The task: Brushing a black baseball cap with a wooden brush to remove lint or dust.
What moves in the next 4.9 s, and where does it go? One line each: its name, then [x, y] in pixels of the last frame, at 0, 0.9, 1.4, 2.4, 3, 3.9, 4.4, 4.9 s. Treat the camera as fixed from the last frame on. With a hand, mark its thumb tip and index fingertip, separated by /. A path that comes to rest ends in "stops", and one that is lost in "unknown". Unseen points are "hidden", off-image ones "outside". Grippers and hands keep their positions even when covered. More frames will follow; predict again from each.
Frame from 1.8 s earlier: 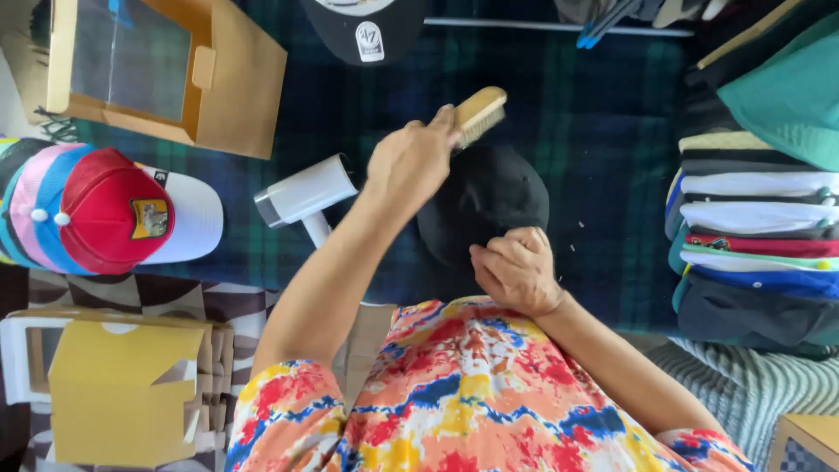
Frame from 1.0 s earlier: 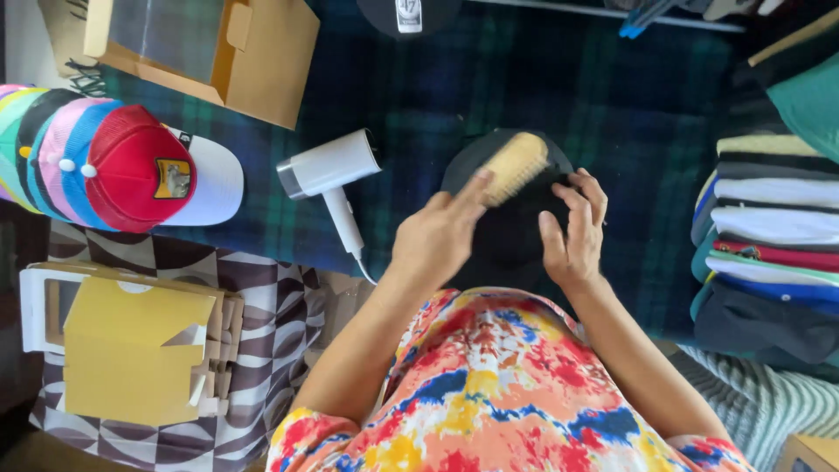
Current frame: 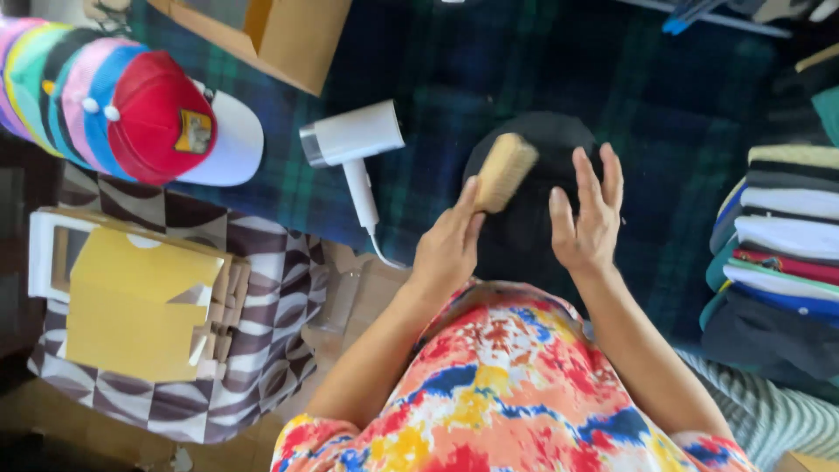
wooden bristle brush: [498, 181] [520, 146] [530, 128] [596, 126] [566, 131] [531, 236] [600, 227] [575, 249]
left hand: [481, 217]/[477, 182] [487, 177]/[498, 140] [504, 146]/[509, 122] [582, 183]/[558, 171] [469, 253]/[457, 237] [472, 251]/[473, 243] stops
right hand: [567, 182]/[561, 174] [571, 184]/[570, 181] [522, 223]/[518, 210] [568, 199]/[609, 145] [589, 151]/[590, 127] [536, 265]/[555, 252] [603, 243]/[587, 258] [576, 273]/[597, 276]

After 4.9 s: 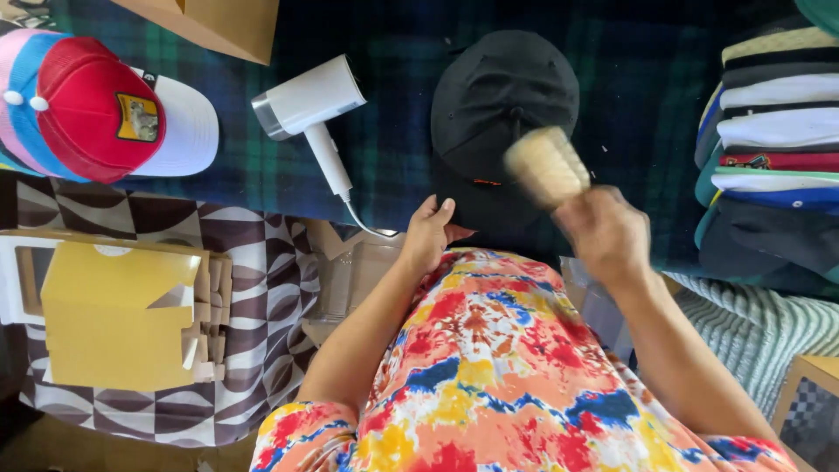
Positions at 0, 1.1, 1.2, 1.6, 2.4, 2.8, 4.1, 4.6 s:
wooden bristle brush: [556, 178] [486, 217] [556, 199] [487, 226] [622, 161] [625, 154] [577, 144] [576, 138]
left hand: [450, 200]/[453, 192] [442, 183]/[442, 186] [443, 182]/[443, 185] [446, 192]/[450, 193] [447, 195]/[449, 193] [445, 199]/[448, 196] [434, 204]/[437, 201] [435, 202]/[438, 202]
right hand: [561, 203]/[583, 203] [509, 227]/[511, 225] [587, 214]/[578, 212] [503, 233]/[510, 232] [619, 189]/[639, 185] [629, 176]/[652, 189] [587, 159]/[566, 178] [588, 143]/[567, 170]

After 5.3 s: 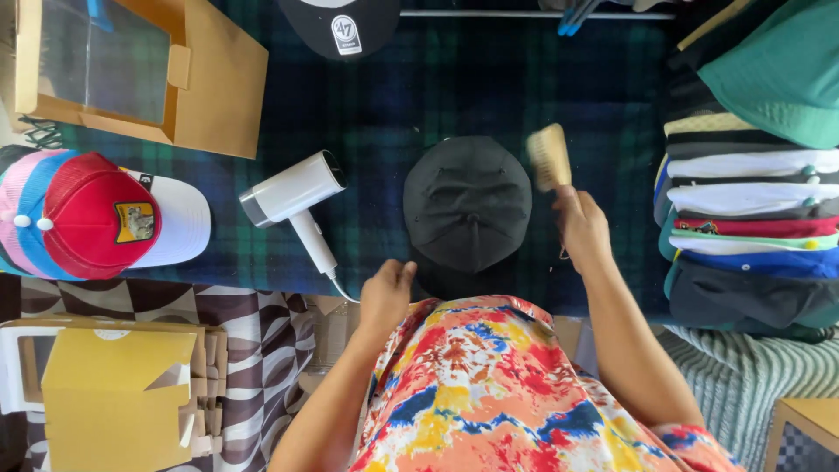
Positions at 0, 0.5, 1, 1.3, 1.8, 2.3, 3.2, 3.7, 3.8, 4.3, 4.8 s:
wooden bristle brush: [554, 168] [441, 154] [474, 208] [440, 112] [436, 134] [398, 147] [419, 186] [422, 128] [477, 137] [482, 162] [392, 206]
left hand: [414, 265]/[410, 276] [423, 189]/[427, 183] [459, 224]/[438, 207] [437, 125]/[409, 126] [424, 131]/[407, 140] [391, 153]/[369, 173] [403, 207]/[390, 216] [410, 132]/[390, 153] [461, 145]/[430, 148] [470, 173]/[431, 178] [388, 234]/[380, 251]
right hand: [568, 186]/[556, 208] [461, 232]/[459, 217] [468, 245]/[464, 238] [464, 240]/[466, 239] [466, 242]/[465, 240] [467, 245]/[462, 236] [472, 244]/[468, 242] [469, 245]/[470, 243] [467, 248]/[469, 244] [513, 225]/[508, 227] [492, 179]/[490, 150]

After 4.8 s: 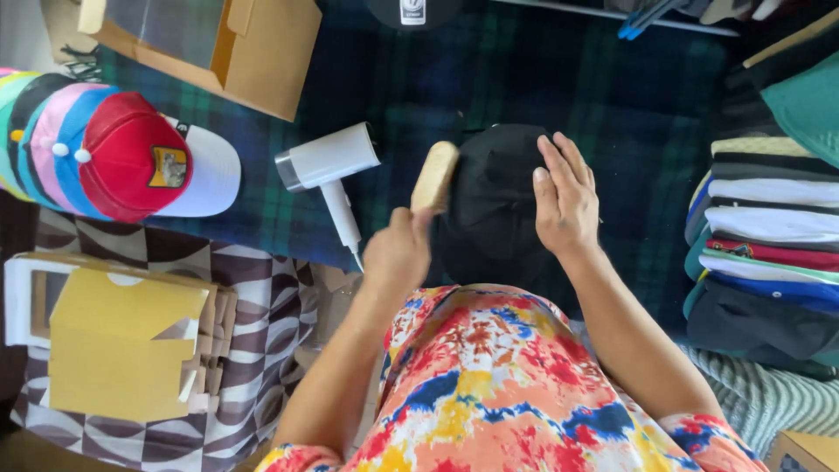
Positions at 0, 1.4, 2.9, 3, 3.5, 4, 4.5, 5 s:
wooden bristle brush: [431, 187] [418, 200] [493, 99] [545, 146] [571, 85] [558, 185] [562, 146] [522, 208]
left hand: [425, 215]/[411, 231] [413, 217]/[402, 236] [477, 101]/[455, 112] [524, 137]/[499, 148] [541, 126]/[512, 138] [452, 236]/[448, 215] [452, 250]/[440, 231] [448, 252]/[442, 240]
right hand: [541, 171]/[544, 141] [550, 170]/[554, 140] [560, 186]/[570, 161] [551, 200]/[567, 179] [555, 197]/[567, 167] [564, 221]/[582, 204] [581, 160]/[574, 162] [533, 242]/[544, 237]

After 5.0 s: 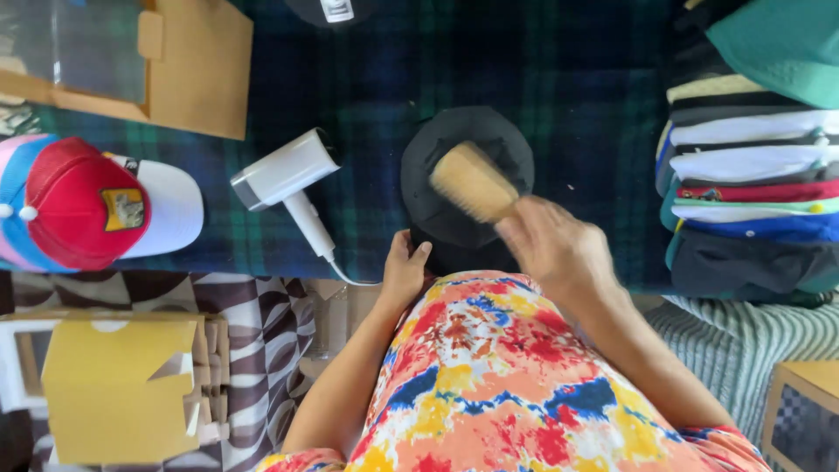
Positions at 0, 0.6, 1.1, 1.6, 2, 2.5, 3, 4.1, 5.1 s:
wooden bristle brush: [482, 190] [511, 195] [512, 187] [515, 121] [547, 139] [427, 257] [452, 262] [492, 268] [562, 217]
left hand: [426, 243]/[418, 231] [424, 244]/[419, 238] [426, 245]/[423, 242] [426, 244]/[425, 242] [430, 241]/[428, 242] [435, 246]/[431, 235] [416, 227]/[426, 235] [433, 234]/[439, 231] [422, 231]/[423, 234]
right hand: [499, 223]/[509, 215] [524, 229]/[534, 226] [529, 215]/[544, 211] [537, 139]/[537, 157] [563, 160]/[558, 182] [445, 277]/[471, 273] [463, 285]/[476, 279] [513, 275]/[514, 269] [580, 231]/[596, 226]

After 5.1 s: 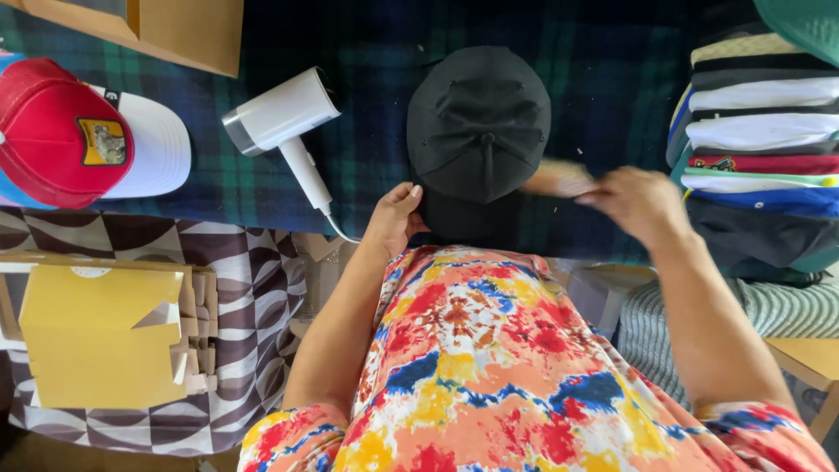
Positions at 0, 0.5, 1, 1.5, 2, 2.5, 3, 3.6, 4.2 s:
wooden bristle brush: [566, 182] [504, 188] [580, 106] [554, 149] [544, 140] [550, 146] [600, 119] [484, 76] [459, 37]
left hand: [421, 189]/[422, 193] [429, 203]/[430, 200] [426, 204]/[428, 203] [429, 207]/[427, 203] [499, 150]/[469, 105] [481, 149]/[447, 97] [490, 151]/[458, 99] [466, 92]/[431, 93] [441, 40]/[428, 52]
right hand: [584, 197]/[600, 193] [526, 204]/[540, 193] [589, 141]/[603, 157] [557, 168]/[548, 187] [558, 175]/[560, 169] [560, 155]/[546, 177] [597, 157]/[582, 163] [473, 187]/[472, 180] [471, 181]/[476, 182]

